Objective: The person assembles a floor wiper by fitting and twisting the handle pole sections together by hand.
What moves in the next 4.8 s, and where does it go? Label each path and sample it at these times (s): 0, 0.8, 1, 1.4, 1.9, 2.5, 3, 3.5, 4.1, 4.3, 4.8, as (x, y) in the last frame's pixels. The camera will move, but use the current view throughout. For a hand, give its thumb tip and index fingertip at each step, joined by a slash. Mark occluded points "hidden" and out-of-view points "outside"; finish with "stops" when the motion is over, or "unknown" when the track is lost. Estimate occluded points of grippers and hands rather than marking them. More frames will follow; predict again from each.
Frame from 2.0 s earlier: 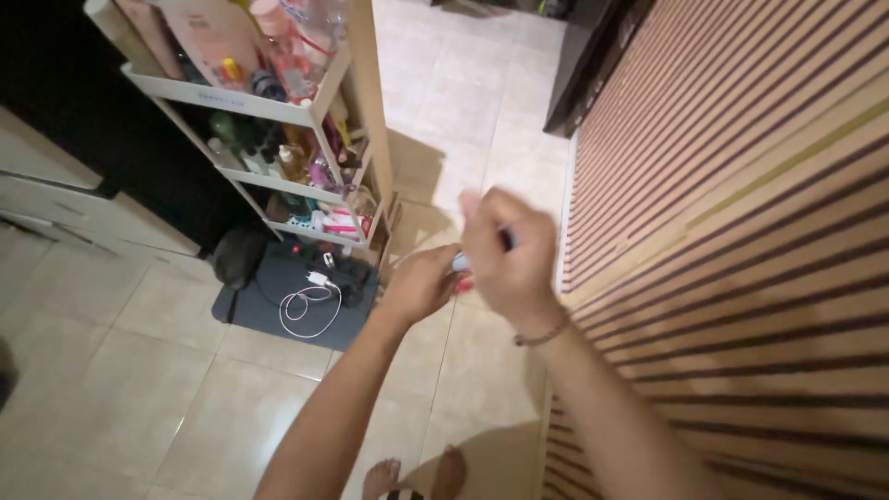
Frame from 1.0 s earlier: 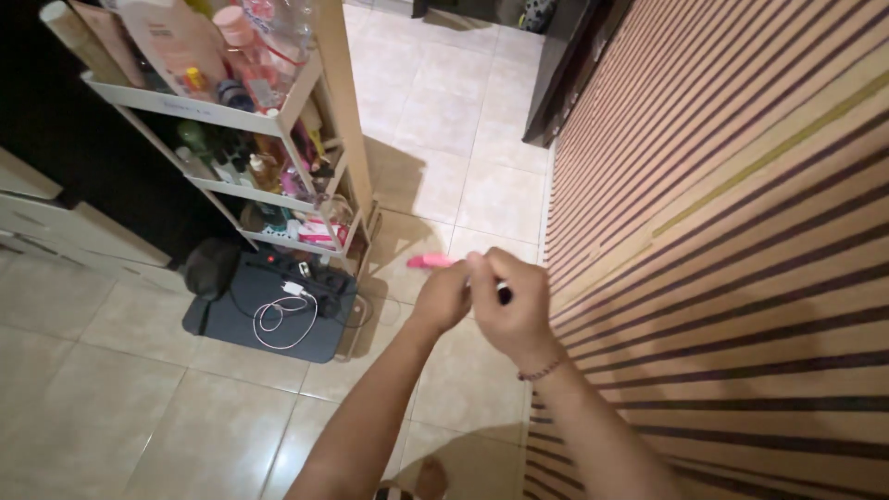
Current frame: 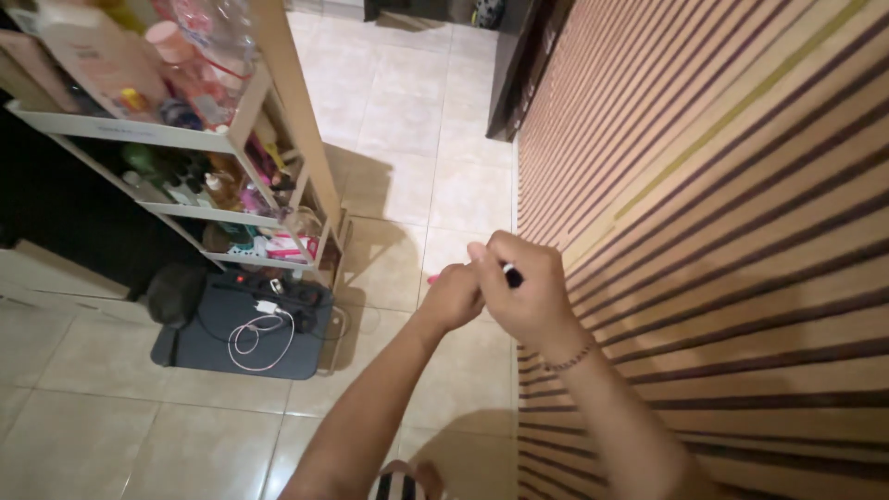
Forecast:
long-handled floor broom with pink head: (469, 281) (313, 151) (298, 135) (305, 135) (391, 231) outside (418, 453) outside outside outside outside
left hand: (494, 288)/(503, 272) (351, 177)/(356, 158) (343, 164)/(347, 146) (348, 183)/(354, 166) (421, 270)/(430, 259) outside (432, 475)/(440, 480) outside outside outside outside
right hand: (479, 243)/(501, 275) (283, 78)/(303, 112) (266, 58)/(283, 92) (289, 31)/(298, 81) (410, 216)/(404, 245) outside outside outside outside unknown

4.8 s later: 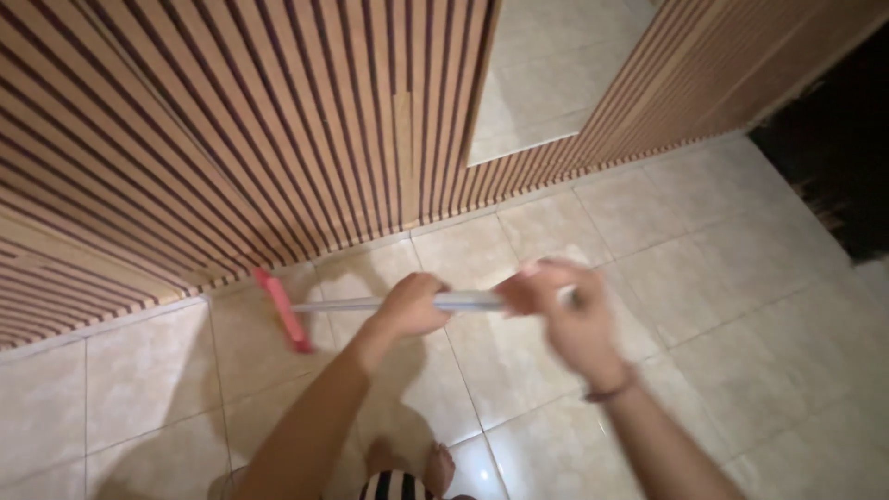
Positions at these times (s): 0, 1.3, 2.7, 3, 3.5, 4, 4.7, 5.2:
long-handled floor broom with pink head: (417, 301) (414, 349) outside outside outside outside outside outside
left hand: (447, 309)/(452, 304) (468, 353)/(464, 348) outside outside outside outside outside outside
right hand: (527, 269)/(510, 291) (549, 325)/(526, 347) outside outside outside outside outside outside

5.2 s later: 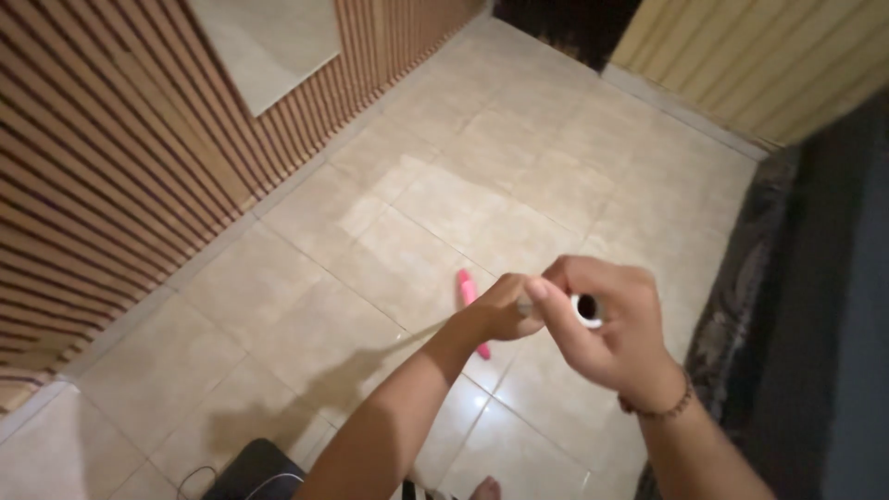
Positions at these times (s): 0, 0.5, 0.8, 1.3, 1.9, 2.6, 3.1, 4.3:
long-handled floor broom with pink head: (521, 308) (275, 345) (306, 284) (389, 234) (400, 172) (206, 219) (202, 150) (397, 213)
left hand: (554, 304)/(554, 299) (312, 346)/(315, 344) (385, 278)/(381, 282) (427, 247)/(424, 253) (445, 187)/(433, 196) (265, 225)/(260, 240) (284, 172)/(277, 167) (454, 221)/(450, 217)
right hand: (537, 280)/(540, 302) (316, 327)/(314, 355) (355, 197)/(347, 228) (392, 173)/(397, 200) (486, 48)/(474, 77) (217, 137)/(226, 165) (140, 103)/(158, 121) (355, 182)/(370, 205)

